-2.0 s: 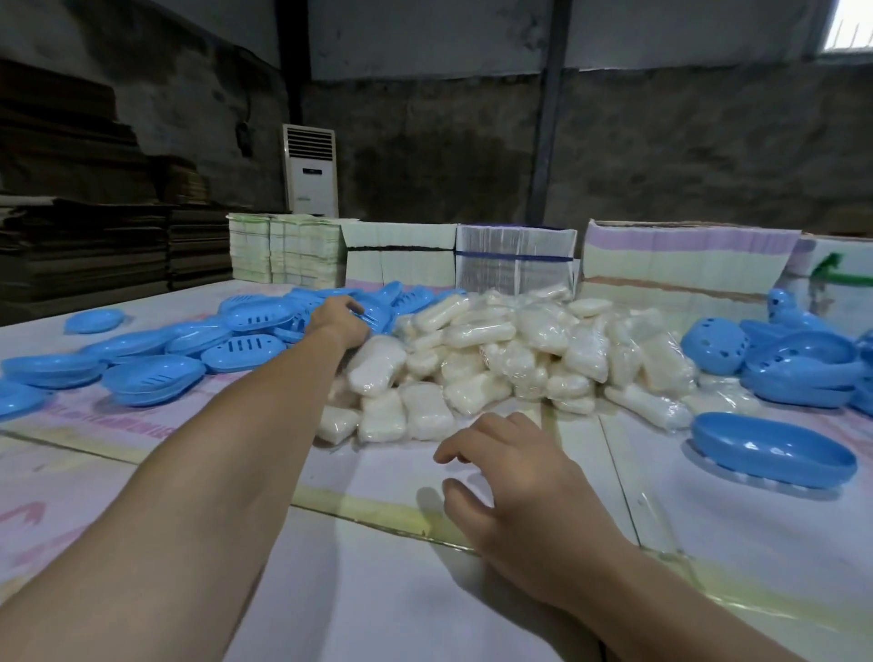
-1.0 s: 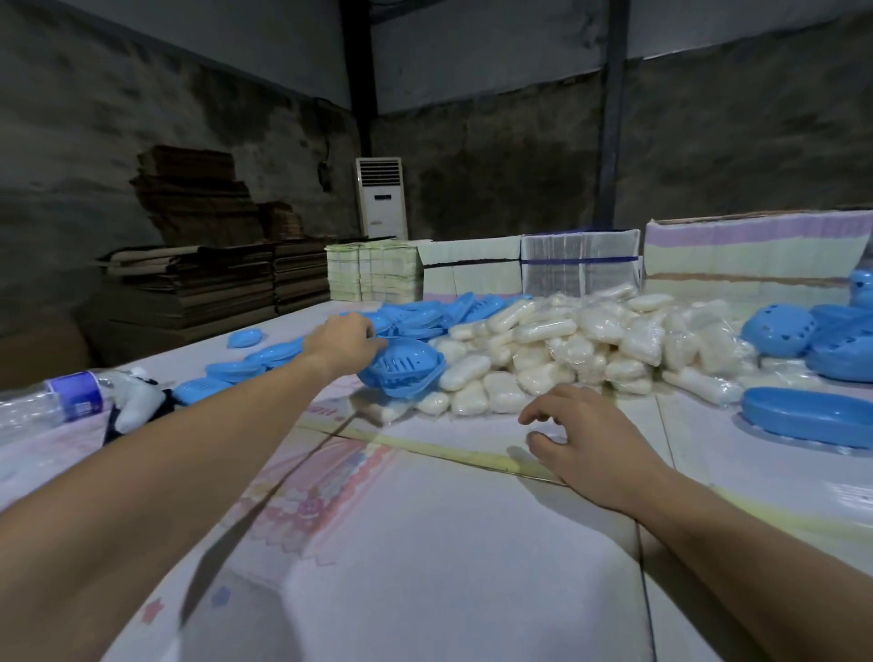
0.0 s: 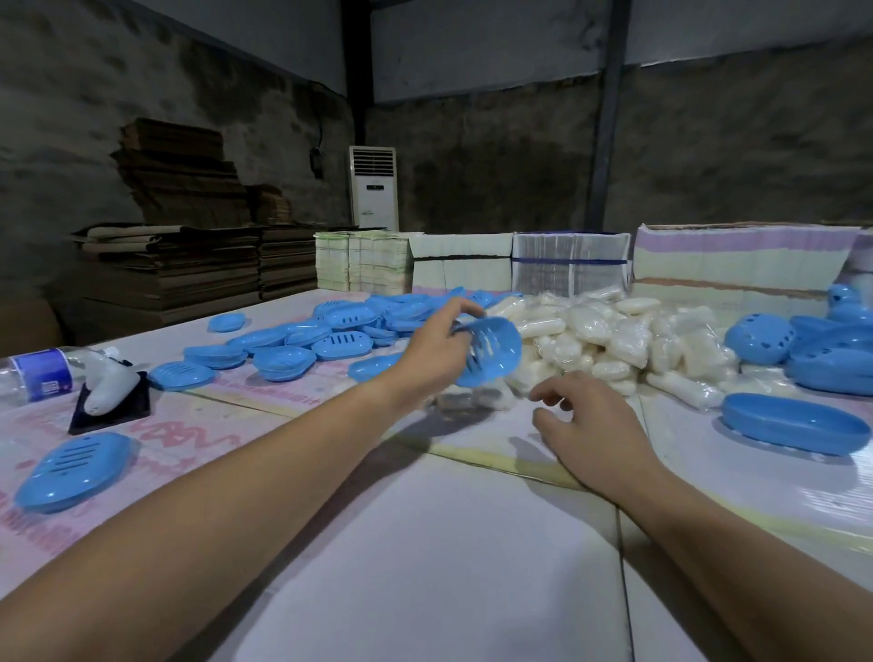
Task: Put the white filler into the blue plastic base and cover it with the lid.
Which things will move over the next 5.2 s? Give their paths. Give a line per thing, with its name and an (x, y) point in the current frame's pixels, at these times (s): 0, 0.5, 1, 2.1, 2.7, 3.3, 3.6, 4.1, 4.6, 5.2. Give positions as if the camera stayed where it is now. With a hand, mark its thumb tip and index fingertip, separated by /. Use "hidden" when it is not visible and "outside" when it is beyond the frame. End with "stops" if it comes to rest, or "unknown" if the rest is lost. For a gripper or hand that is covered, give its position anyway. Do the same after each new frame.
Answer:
blue slotted soap box base: (486, 351) (535, 446) (529, 450) (565, 447) (564, 449) (564, 448) (563, 448) (564, 448) (564, 449) (557, 451)
blue perforated soap box lid: (794, 423) (794, 423) (794, 423) (794, 423) (794, 423) (794, 423) (798, 421) (615, 381) (565, 395) (557, 423)
left hand: (457, 333)/(484, 317) (532, 470)/(529, 431) (523, 473)/(532, 430) (562, 469)/(550, 419) (559, 461)/(545, 414) (557, 463)/(546, 416) (558, 460)/(549, 409) (559, 461)/(545, 384) (559, 458)/(542, 374) (550, 459)/(538, 399)
right hand: (536, 409)/(524, 397) (561, 402)/(551, 390) (512, 400)/(508, 363) (581, 390)/(577, 395) (603, 424)/(588, 408) (618, 413)/(606, 400) (726, 414)/(720, 382) (628, 367)/(612, 325) (605, 396)/(585, 360) (572, 443)/(575, 405)

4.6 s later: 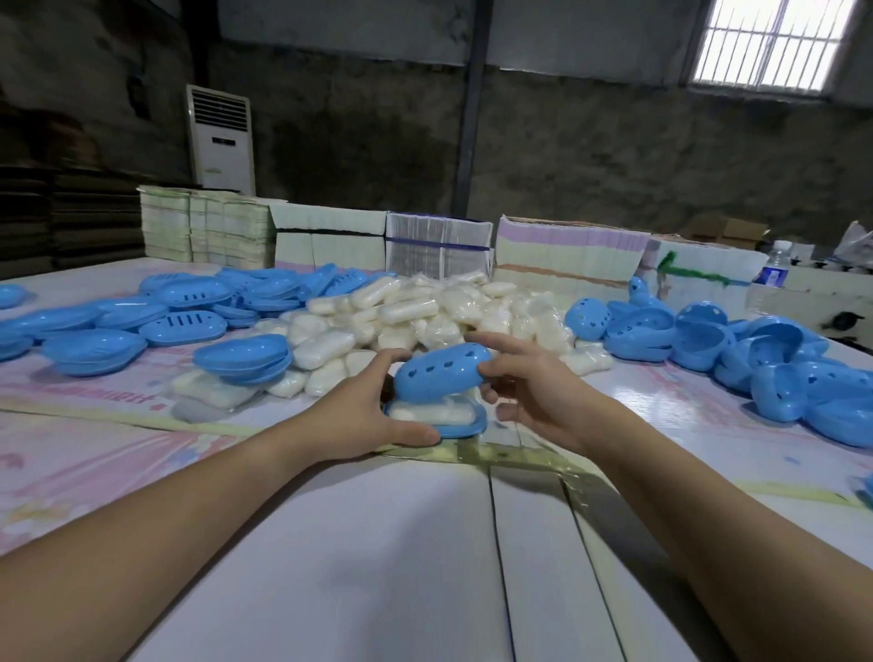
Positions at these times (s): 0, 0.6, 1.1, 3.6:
blue perforated soap box lid: (442, 373) (435, 400) (438, 402) hidden
left hand: (437, 434)/(420, 354) (429, 436)/(416, 379) (427, 435)/(415, 378) unknown
right hand: (478, 372)/(460, 339) (449, 418)/(451, 382) (449, 426)/(448, 384) unknown

